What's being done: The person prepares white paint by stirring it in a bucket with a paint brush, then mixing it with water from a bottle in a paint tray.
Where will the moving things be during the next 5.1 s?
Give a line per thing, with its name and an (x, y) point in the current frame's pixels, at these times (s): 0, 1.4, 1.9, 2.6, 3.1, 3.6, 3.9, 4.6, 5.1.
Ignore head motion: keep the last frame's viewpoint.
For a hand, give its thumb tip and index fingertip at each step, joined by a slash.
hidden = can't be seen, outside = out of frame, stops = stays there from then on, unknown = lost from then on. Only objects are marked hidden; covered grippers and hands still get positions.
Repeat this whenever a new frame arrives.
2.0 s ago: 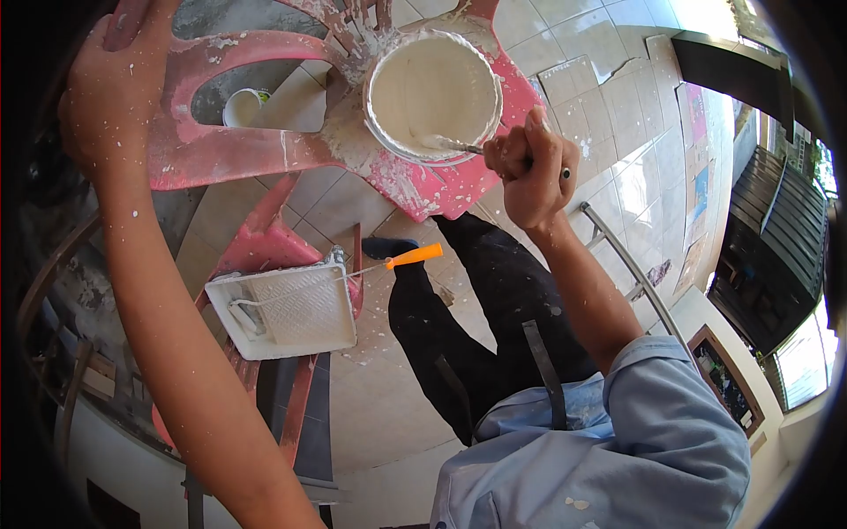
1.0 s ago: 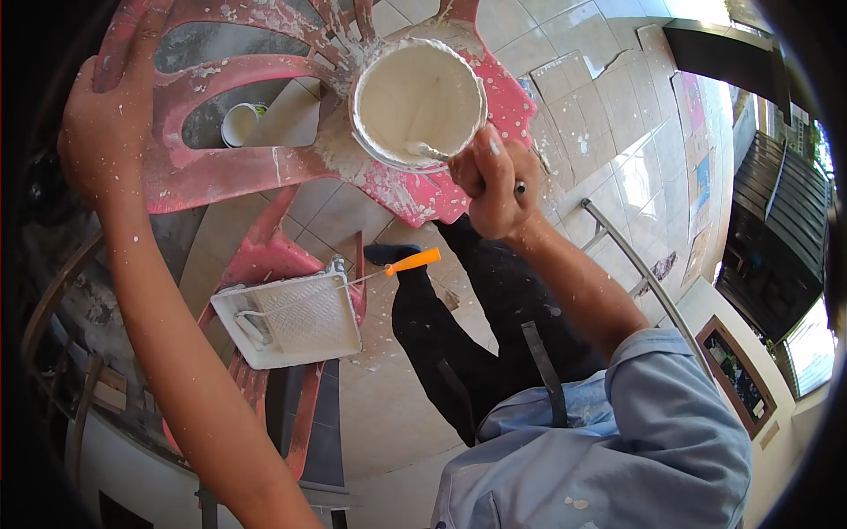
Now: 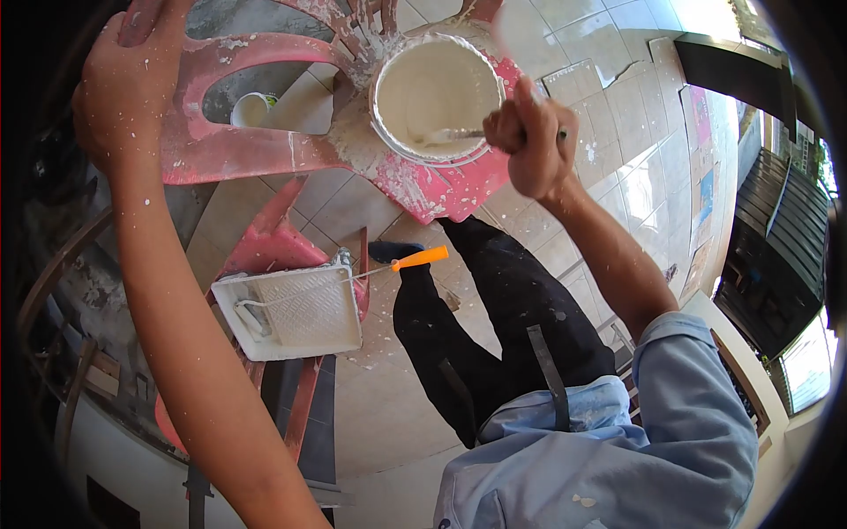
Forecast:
long thin paint brush: (478, 134) (485, 140) (487, 142) (491, 51) (490, 69) (469, 98) (517, 60) (458, 146) (473, 141)
right hand: (529, 69)/(514, 130) (525, 79)/(516, 141) (528, 86)/(522, 149) (554, 0)/(515, 54) (568, 25)/(525, 85) (532, 48)/(503, 115) (556, 4)/(540, 59) (509, 111)/(499, 166) (536, 94)/(513, 149)

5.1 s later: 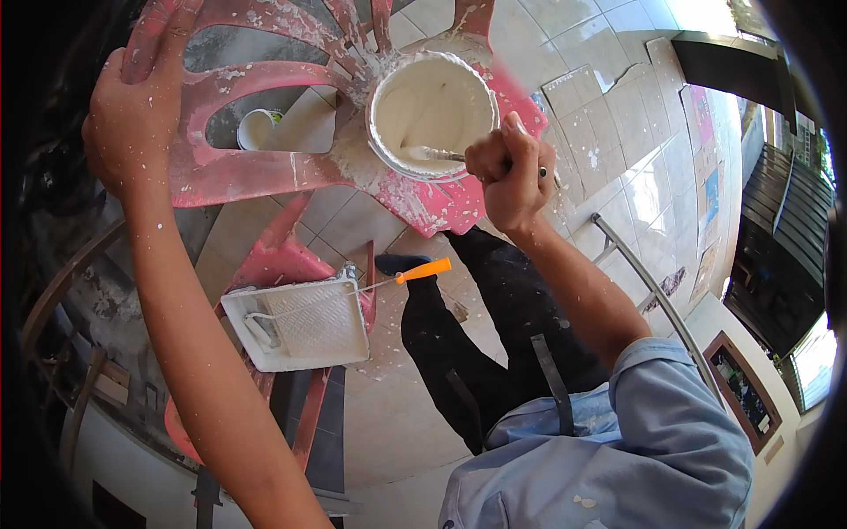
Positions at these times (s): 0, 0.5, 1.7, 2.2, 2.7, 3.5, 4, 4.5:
long thin paint brush: (461, 157) (452, 166) (446, 73) (474, 80) (495, 128) (452, 119) (476, 120) (458, 93)
left hand: (192, 21)/(127, 51) (188, 24)/(126, 51) (187, 11)/(126, 64) (182, 9)/(123, 61) (182, 10)/(125, 59) (176, 13)/(129, 65) stops
right hand: (519, 108)/(500, 163) (501, 114)/(495, 174) (497, 8)/(479, 68) (521, 9)/(513, 69) (547, 65)/(546, 100) (509, 106)/(498, 101) (518, 101)/(506, 98) (500, 85)/(493, 87)

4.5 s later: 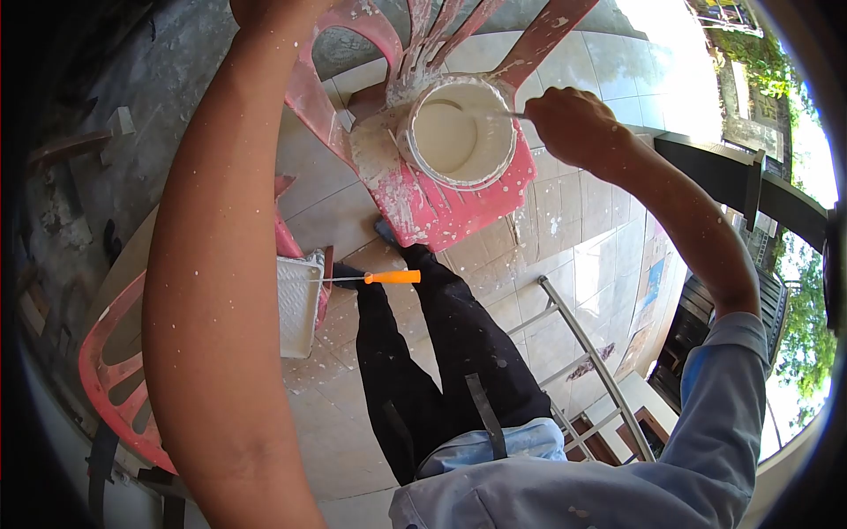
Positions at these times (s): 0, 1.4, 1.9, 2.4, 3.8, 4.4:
long thin paint brush: (513, 115) hidden (495, 106) (504, 119) (498, 183) (505, 189)

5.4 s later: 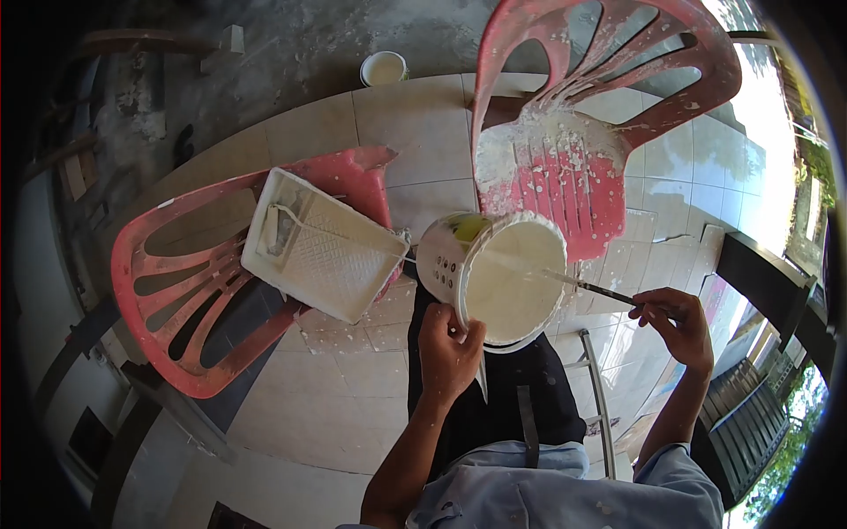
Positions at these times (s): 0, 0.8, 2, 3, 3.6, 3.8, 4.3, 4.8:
white paint bucket: (496, 278) (334, 390) (295, 358) (275, 330) (269, 320) (266, 315) (263, 309) (270, 316)
long thin paint brush: (585, 286) (362, 340) (308, 295) (293, 278) (292, 272) (291, 270) (299, 266) (317, 275)
left hand: (476, 320)/(465, 321) (331, 428)/(335, 418) (293, 396)/(300, 386) (270, 366)/(279, 359) (264, 356)/(273, 350) (261, 352)/(270, 345) (258, 343)/(267, 339) (265, 353)/(273, 348)
right hand: (645, 310)/(636, 298) (401, 288)/(412, 256) (435, 249)/(430, 226) (249, 265)/(250, 252) (251, 259)/(255, 245) (250, 257)/(255, 244) (263, 247)/(265, 237) (276, 300)/(256, 282)

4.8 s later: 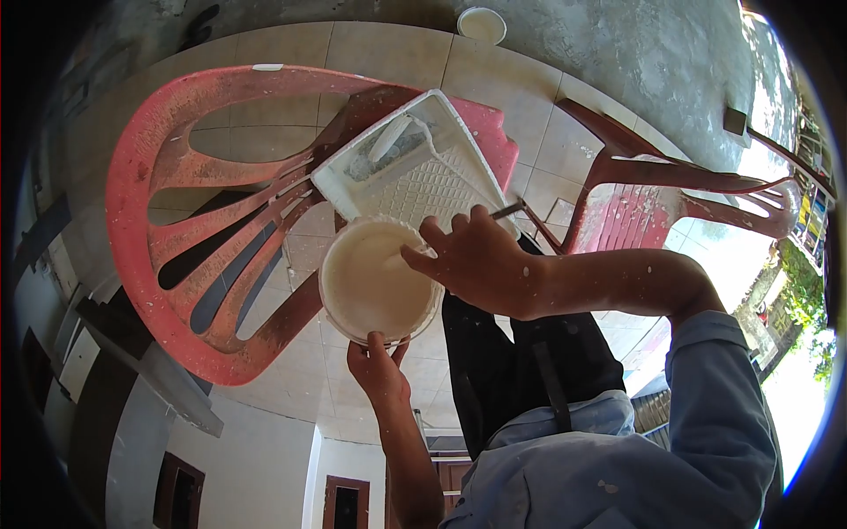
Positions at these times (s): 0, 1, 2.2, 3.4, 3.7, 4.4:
white paint bucket: (381, 282) (366, 298) (376, 269) (370, 261) stops
long thin paint brush: (443, 239) (395, 283) (404, 261) (425, 227) (448, 216) (445, 195)
left hand: (376, 333)/(374, 322) (365, 345)/(364, 335) (368, 308)/(365, 305) (353, 291)/(357, 293) stops
right hand: (454, 277)/(421, 245) (430, 272)/(404, 275) (432, 242)/(409, 247) (478, 208)/(475, 204) (523, 199)/(511, 191) (514, 210)/(503, 203)

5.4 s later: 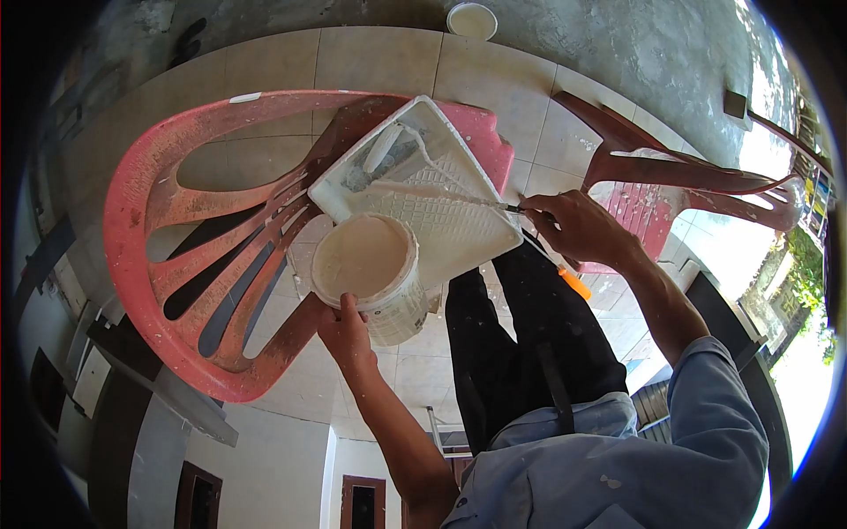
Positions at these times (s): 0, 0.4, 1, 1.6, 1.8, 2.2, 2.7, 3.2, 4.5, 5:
white paint bucket: (369, 271) (370, 269) (369, 268) (370, 271) (372, 269) (371, 272) (372, 271) (372, 271) (380, 284) (382, 294)
long thin paint brush: (458, 197) (441, 221) (438, 194) (442, 200) (437, 220) (450, 209) (448, 204) (455, 198) (475, 233) (467, 232)
left hand: (349, 294)/(353, 294) (347, 293)/(353, 292) (348, 292)/(352, 292) (350, 294)/(350, 292) (351, 295)/(350, 293) (351, 297)/(352, 296) (353, 298)/(351, 294) (353, 298)/(352, 299) (364, 326)/(368, 327) (369, 341)/(369, 334)
right hand: (537, 218)/(529, 215) (510, 209)/(502, 208) (520, 184)/(509, 180) (520, 186)/(509, 185) (505, 202)/(497, 201) (523, 197)/(511, 194) (519, 189)/(510, 186) (542, 191)/(530, 187) (547, 238)/(541, 237) (527, 231)/(521, 229)

